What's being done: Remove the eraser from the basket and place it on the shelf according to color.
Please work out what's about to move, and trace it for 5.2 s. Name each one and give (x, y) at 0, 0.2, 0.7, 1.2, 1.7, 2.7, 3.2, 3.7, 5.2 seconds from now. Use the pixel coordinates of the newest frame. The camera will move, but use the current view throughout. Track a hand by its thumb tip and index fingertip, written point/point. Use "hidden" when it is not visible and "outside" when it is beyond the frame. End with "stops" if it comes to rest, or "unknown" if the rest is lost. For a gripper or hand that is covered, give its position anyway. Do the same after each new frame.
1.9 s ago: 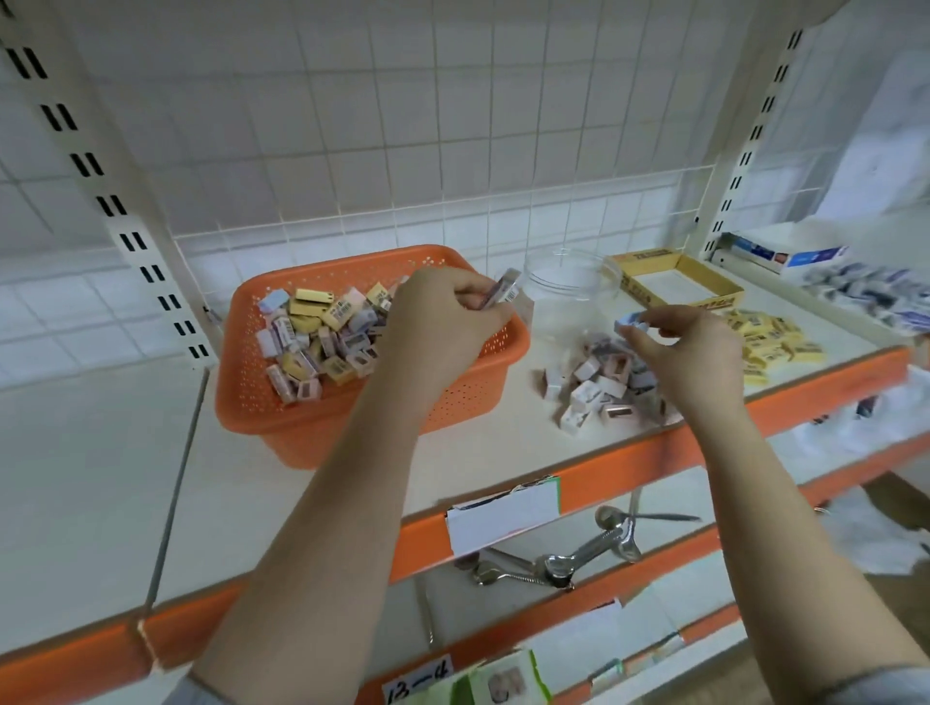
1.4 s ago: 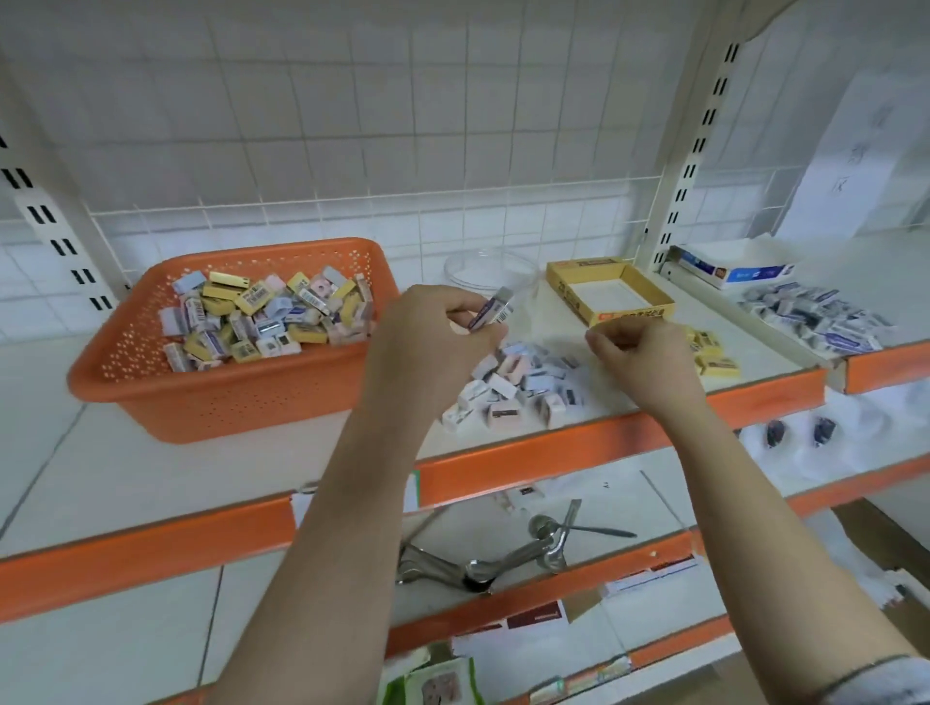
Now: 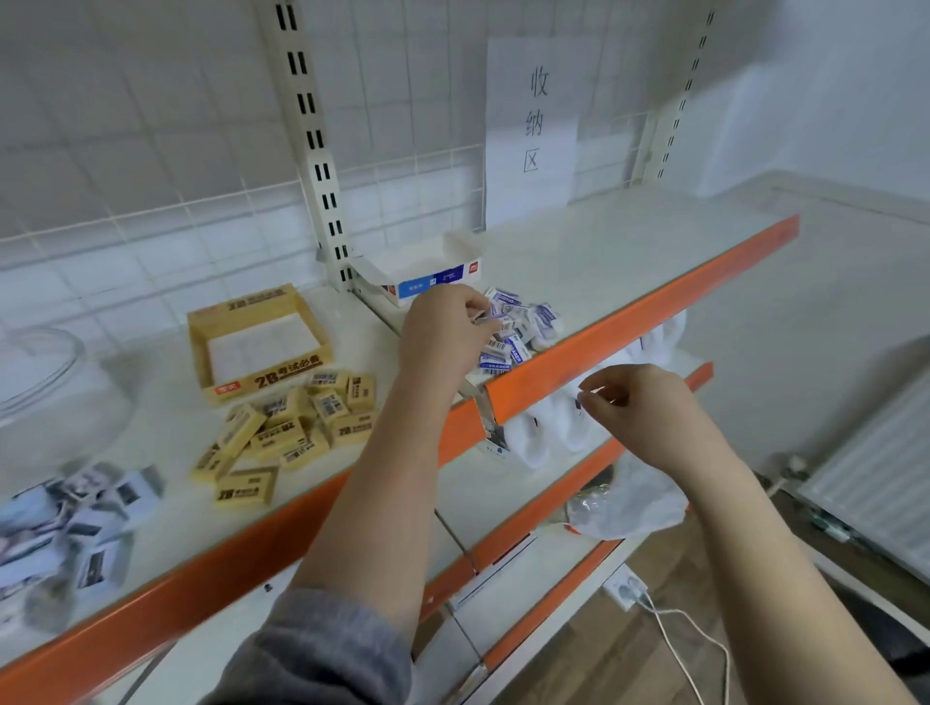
yellow 2B eraser: hidden hidden hidden outside outside outside outside (234, 438) hidden
left hand: (499, 314)/(486, 300) (450, 312)/(455, 310) outside outside outside outside outside outside outside
right hand: (584, 388)/(577, 388) (574, 406)/(563, 404) (251, 465)/(244, 468) outside outside outside outside (258, 447)/(257, 422) (165, 512)/(155, 497)

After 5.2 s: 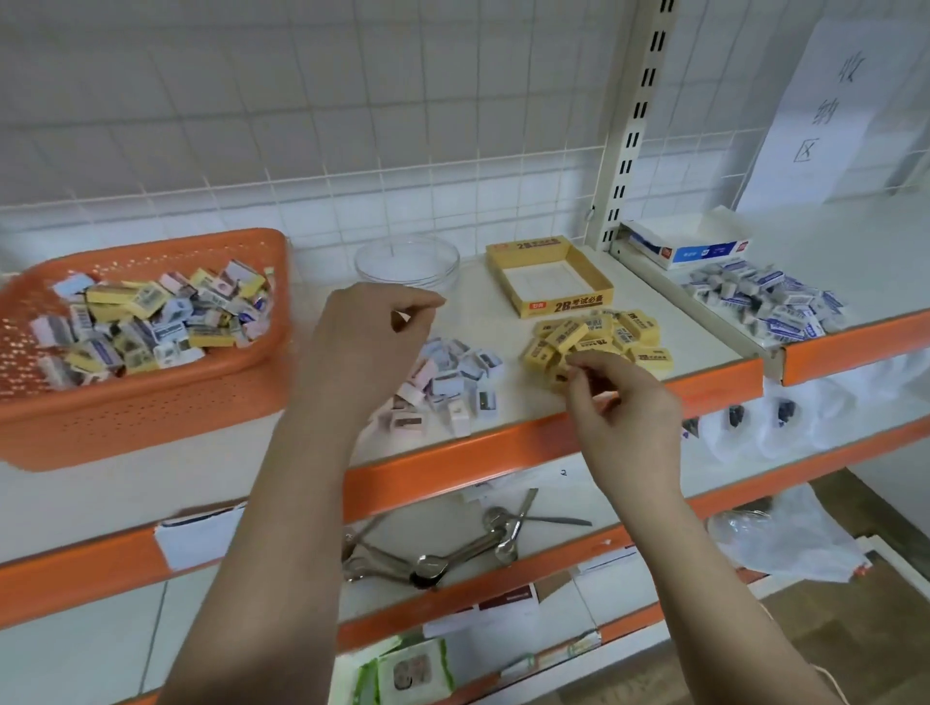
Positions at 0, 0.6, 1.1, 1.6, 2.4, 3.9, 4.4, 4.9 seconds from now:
yellow 2B eraser: (147, 299) (147, 299) (147, 299) (136, 263) (217, 316) (600, 293) (577, 309) hidden
small pastel pencil sharpener: hidden hidden hidden hidden (181, 299) (390, 343) hidden hidden
left hand: (427, 303)/(447, 291) (9, 314)/(48, 302) (11, 329)/(50, 319) (8, 306)/(47, 315) (181, 308)/(187, 291) (400, 334)/(386, 322) (385, 294)/(395, 289) (100, 293)/(120, 295)
right hand: (578, 368)/(563, 358) (184, 267)/(193, 273) (160, 283)/(144, 267) (157, 268)/(163, 254) (239, 323)/(244, 324) (608, 275)/(613, 280) (587, 279)/(581, 280) (297, 263)/(293, 272)

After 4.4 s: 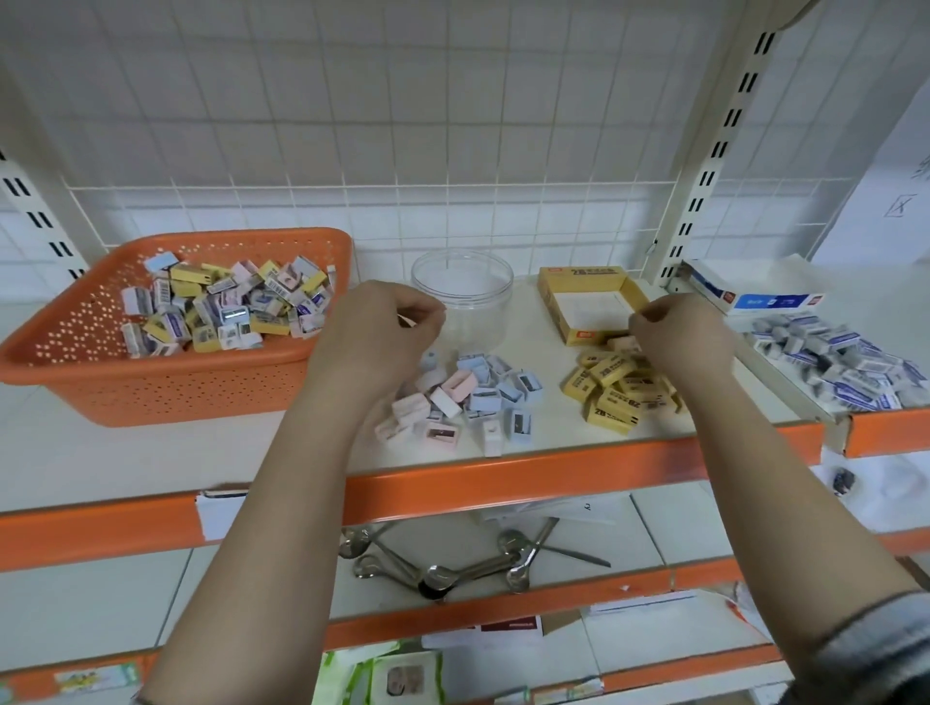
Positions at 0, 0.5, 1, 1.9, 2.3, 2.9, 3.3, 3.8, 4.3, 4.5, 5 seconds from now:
white eraser with blue label: hidden hidden hidden (267, 340) (274, 363) (469, 337) (822, 388) (893, 332) hidden hidden hidden
white eraser with blue label: hidden hidden hidden hidden hidden (304, 243) (605, 345) (750, 374) (818, 286) (833, 302) hidden
left hand: (436, 307)/(446, 302) (183, 275)/(199, 278) (119, 298)/(143, 296) (269, 302)/(292, 290) (277, 308)/(295, 293) (300, 239)/(314, 229) (632, 342)/(628, 327) (763, 376)/(758, 365) (826, 291)/(823, 278) (823, 299)/(845, 290) (795, 300)/(803, 302)
right hand: (639, 315)/(633, 315) (358, 267)/(353, 275) (298, 289)/(294, 279) (273, 351)/(277, 346) (282, 370)/(283, 366) (479, 337)/(484, 338) (843, 387)/(853, 391) (914, 330)/(907, 344) outside outside (901, 440)/(875, 439)

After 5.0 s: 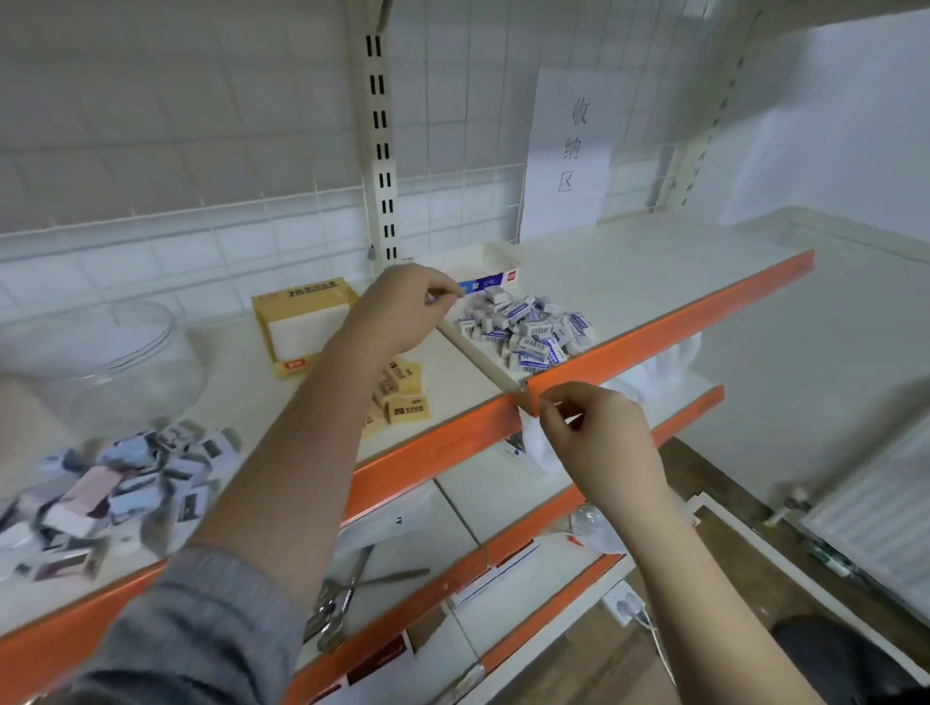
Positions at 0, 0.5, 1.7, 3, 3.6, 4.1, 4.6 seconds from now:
white eraser with blue label: hidden hidden hidden outside outside (172, 453) (495, 408)
yellow 2B eraser: hidden hidden hidden hidden outside outside (321, 399)
left hand: (454, 289)/(467, 289) outside outside outside outside outside (315, 391)/(315, 374)
right hand: (545, 398)/(533, 401) (160, 403)/(155, 400) outside outside outside (168, 472)/(174, 458) (499, 421)/(494, 412)

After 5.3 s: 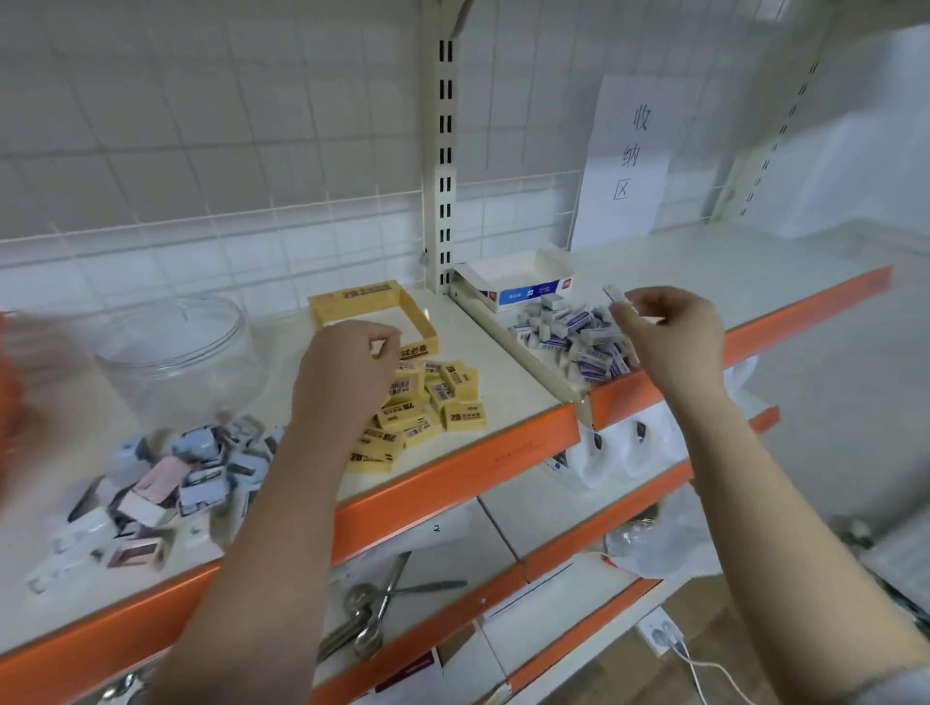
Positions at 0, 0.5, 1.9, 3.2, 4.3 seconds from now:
white eraser with blue label: (618, 298) (593, 311) hidden hidden hidden
white pencil sharpener: hidden hidden hidden outside (63, 440)
left hand: (391, 332)/(400, 328) (425, 362)/(438, 353) outside outside outside
right hand: (618, 301)/(620, 298) (603, 303)/(602, 318) outside outside (57, 460)/(54, 440)

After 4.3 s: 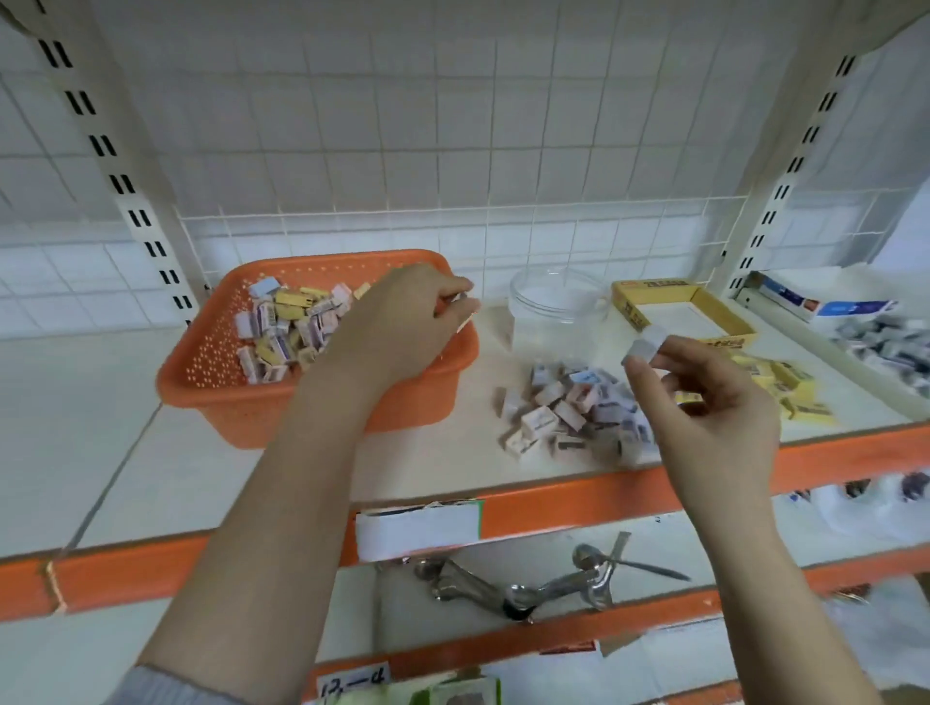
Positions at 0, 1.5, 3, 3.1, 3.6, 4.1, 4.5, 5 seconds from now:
white pencil sharpener: (329, 355) (329, 355) (327, 340) (326, 313) (383, 322) (370, 340) (493, 328) (636, 343)
yellow 2B eraser: (308, 359) (308, 359) (308, 359) (308, 359) (312, 361) (327, 319) (373, 297) (553, 332)
left hand: (477, 292)/(468, 300) (520, 315)/(524, 336) (202, 321)/(229, 314) (225, 311)/(250, 307) (294, 363)/(332, 349) (323, 339)/(333, 321) (374, 303)/(384, 289) (556, 345)/(564, 307)
right hand: (630, 358)/(646, 343) (650, 434)/(634, 434) (326, 352)/(320, 329) (322, 324)/(318, 302) (370, 336)/(389, 311) (364, 352)/(373, 327) (483, 340)/(506, 300) (626, 354)/(622, 326)

